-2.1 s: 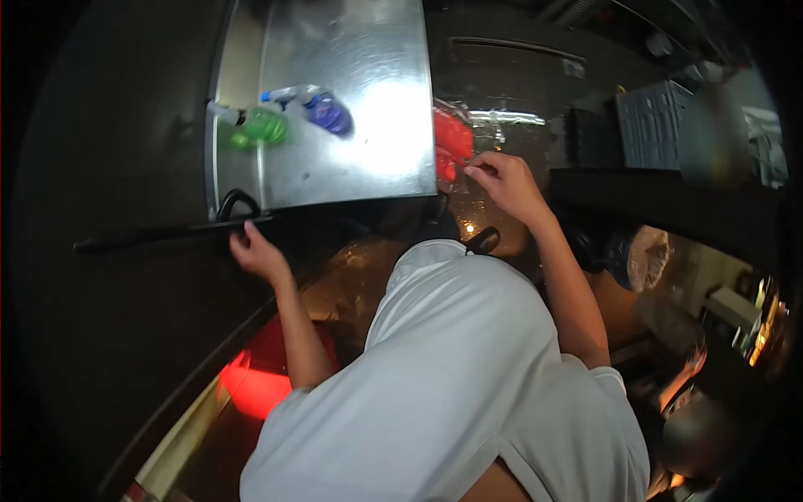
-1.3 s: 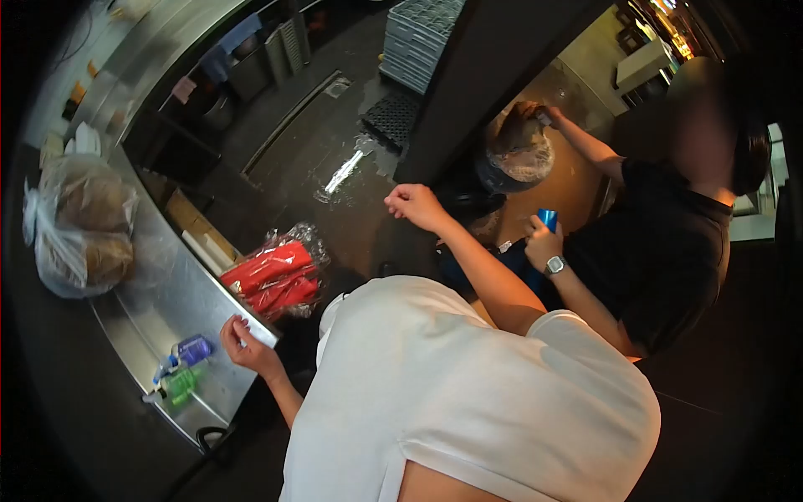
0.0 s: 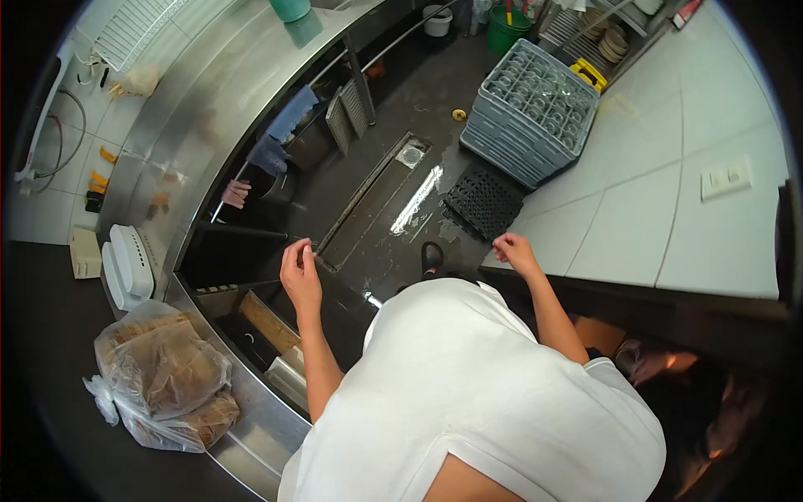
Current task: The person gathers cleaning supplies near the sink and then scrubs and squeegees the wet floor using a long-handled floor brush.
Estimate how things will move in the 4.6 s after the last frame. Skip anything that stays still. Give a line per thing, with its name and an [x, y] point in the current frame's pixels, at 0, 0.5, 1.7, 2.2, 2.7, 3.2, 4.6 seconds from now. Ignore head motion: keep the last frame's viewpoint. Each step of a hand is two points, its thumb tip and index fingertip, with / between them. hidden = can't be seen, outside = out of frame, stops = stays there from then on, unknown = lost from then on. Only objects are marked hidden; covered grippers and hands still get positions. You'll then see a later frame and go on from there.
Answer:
long-handled floor brush with maroon grip: hidden [589, 24] [589, 24] outside outside outside outside
left hand: [305, 248]/[308, 243] [306, 226]/[307, 226] [369, 9]/[367, 10] [401, 13]/[399, 14] outside outside outside
right hand: [496, 240]/[495, 245] [448, 133]/[449, 137] outside/[632, 12] outside outside outside [451, 15]/[452, 20]

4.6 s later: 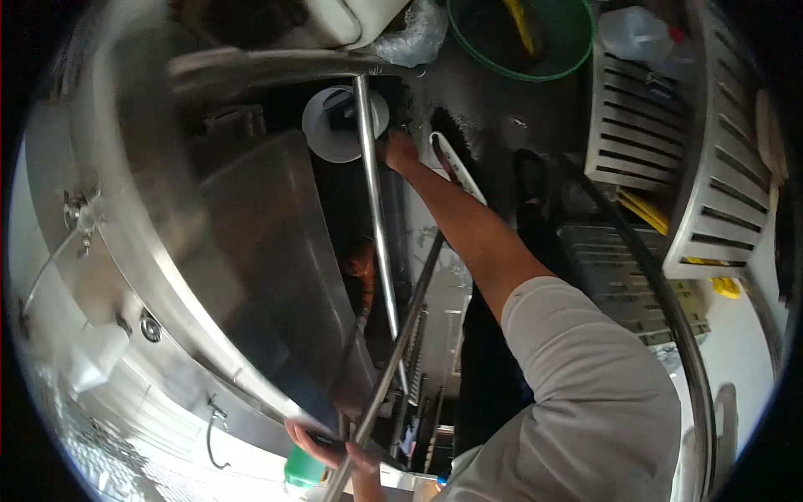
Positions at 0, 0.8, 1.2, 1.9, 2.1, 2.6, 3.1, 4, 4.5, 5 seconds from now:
long-handled floor brush with maroon grip: [401, 341] [423, 301] [386, 399] [334, 481] [410, 500] stops
white plastic bucket: [341, 123] [553, 136] [624, 163] hidden [103, 454] [146, 499] [130, 469] [124, 419] [138, 433] [140, 436]
blue cylindrical can: hidden [424, 455] [424, 455] [424, 455] [424, 455] [424, 455] [484, 451] hidden hidden hidden
left hand: [349, 443]/[294, 426] [350, 421]/[292, 409] [354, 445]/[301, 432] [317, 499]/[280, 493] [278, 498]/[248, 467] outside outside outside/[174, 486] outside/[180, 499] outside
right hand: [377, 142]/[389, 140] [570, 172]/[573, 171] [634, 212]/[628, 208] unknown

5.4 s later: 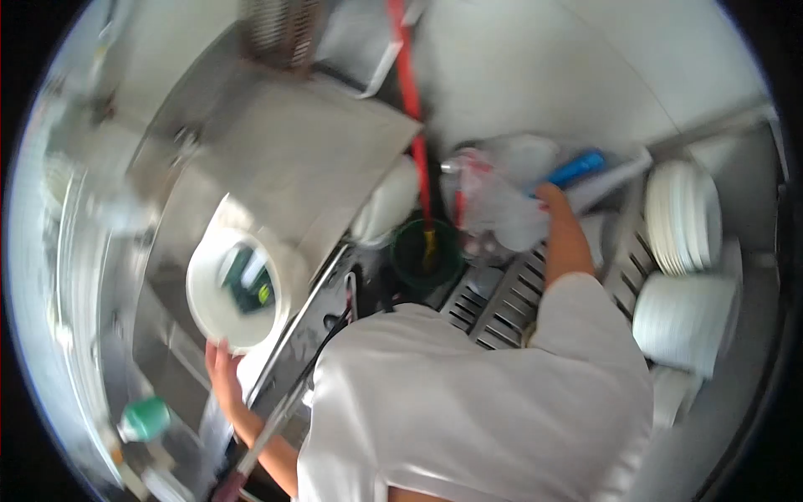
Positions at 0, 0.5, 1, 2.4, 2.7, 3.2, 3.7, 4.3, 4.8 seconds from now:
white plastic bucket: [245, 289] [210, 319] [209, 342] [209, 368] [211, 372] [209, 358] [231, 341] [254, 301] [223, 275]
green scouring pad and green-black hand brush bunch: [250, 276] [250, 276] [253, 297] [239, 312] [255, 313] [228, 318] [443, 262] [419, 336] [439, 341]
left hand: [221, 341]/[220, 329] [220, 342]/[223, 329] [225, 348]/[216, 327] [222, 362]/[215, 339] [224, 362]/[216, 343] [222, 355]/[215, 336] [217, 347]/[215, 330] [199, 335]/[195, 321] [215, 308]/[197, 299]
right hand: [530, 190]/[533, 193] [422, 176]/[423, 170] [235, 289]/[229, 282] [213, 310]/[223, 299] [230, 322]/[245, 306] [209, 327]/[218, 314] [451, 291]/[449, 274] [430, 334]/[427, 331] [443, 340]/[440, 344]

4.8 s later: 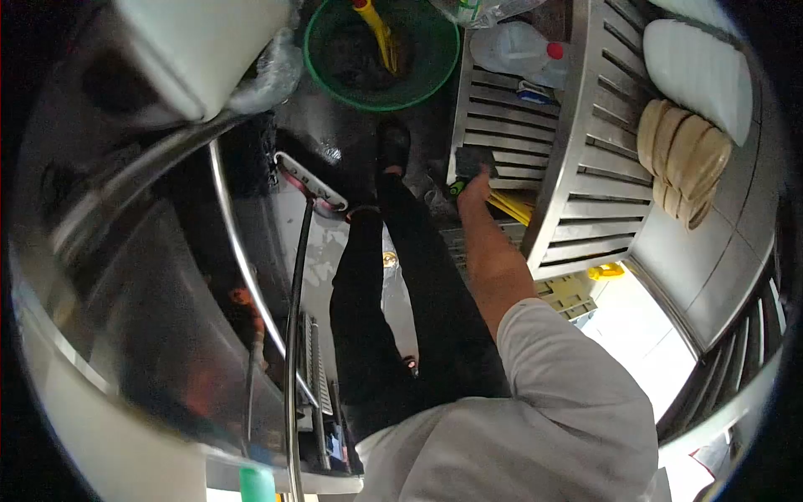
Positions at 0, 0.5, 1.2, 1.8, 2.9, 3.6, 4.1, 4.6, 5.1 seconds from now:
long-handled floor brush with maroon grip: [295, 339] [295, 339] [295, 339] [295, 339] [316, 482] outside outside outside outside
white plastic bucket: [107, 433] [118, 437] [134, 443] hidden [455, 154] [516, 158] hidden hidden hidden

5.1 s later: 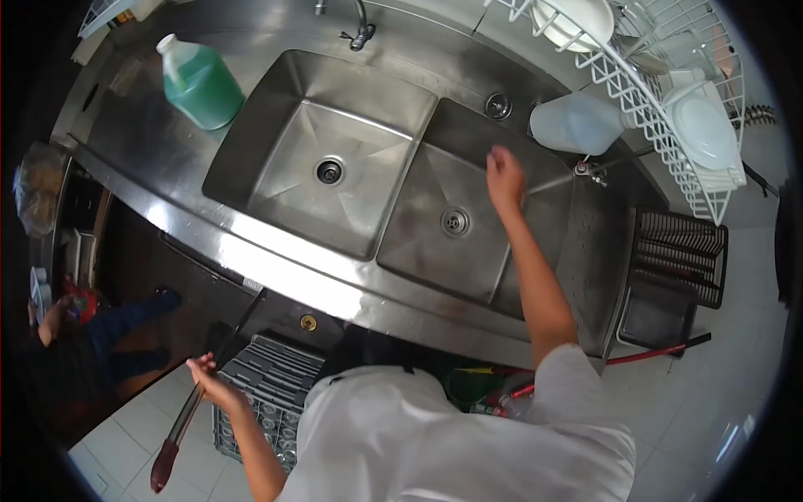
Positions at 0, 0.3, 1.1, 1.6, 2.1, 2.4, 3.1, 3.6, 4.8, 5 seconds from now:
long-handled floor brush with maroon grip: [207, 374] [205, 385] [221, 407] [214, 414] [214, 414] [216, 410] [205, 381] [214, 381] [217, 386] [209, 383]
round metal sink strainer: [498, 107] [492, 102] [454, 221] stops
translucent plastic jug: [577, 123] [577, 123] [577, 123] [577, 123] [577, 123] [577, 123] [584, 130] [501, 197] [447, 177] [447, 177]
left hand: [187, 361]/[203, 357] [193, 366]/[209, 361] [211, 383]/[225, 377] [208, 380]/[222, 373] [206, 386]/[220, 379] [205, 383]/[220, 378] [204, 366]/[218, 361] [207, 377]/[221, 371] [219, 379]/[230, 374] [217, 376]/[227, 369]
right hand: [491, 158]/[497, 151] [491, 104]/[494, 104] [451, 223]/[455, 220] [449, 219]/[459, 224] [452, 240]/[458, 242] [448, 244]/[454, 247] [632, 125]/[641, 124] [527, 242]/[530, 244] [572, 165]/[569, 164] [562, 170]/[564, 173]

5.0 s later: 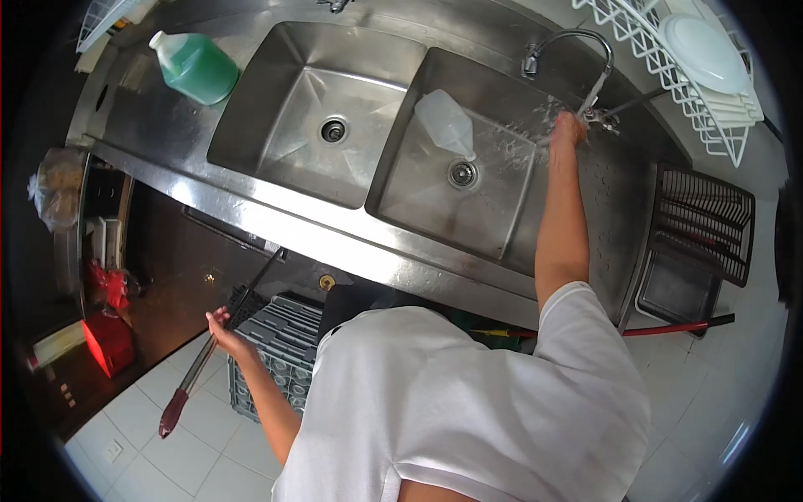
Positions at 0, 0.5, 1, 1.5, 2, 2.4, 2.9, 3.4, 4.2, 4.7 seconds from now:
long-handled floor brush with maroon grip: [216, 334] [221, 346] [218, 354] [192, 327] [119, 254] [95, 242] [69, 270] [75, 262] [59, 323] [82, 367]
left hand: [208, 315]/[219, 310] [212, 324]/[223, 316] [212, 327]/[225, 323] [190, 306]/[204, 303] [119, 253]/[132, 255] [96, 241]/[108, 242] [85, 255]/[88, 260] [173, 360]/[177, 359] [173, 347]/[176, 343] [154, 328]/[157, 325]
right hand: [563, 112]/[564, 114] [587, 90]/[587, 89] [516, 57]/[533, 69] [534, 60]/[523, 56] [332, 89]/[335, 89] [152, 172]/[151, 157] [45, 286]/[45, 280] [45, 236]/[50, 237] [45, 314]/[48, 312] [62, 359]/[64, 354]

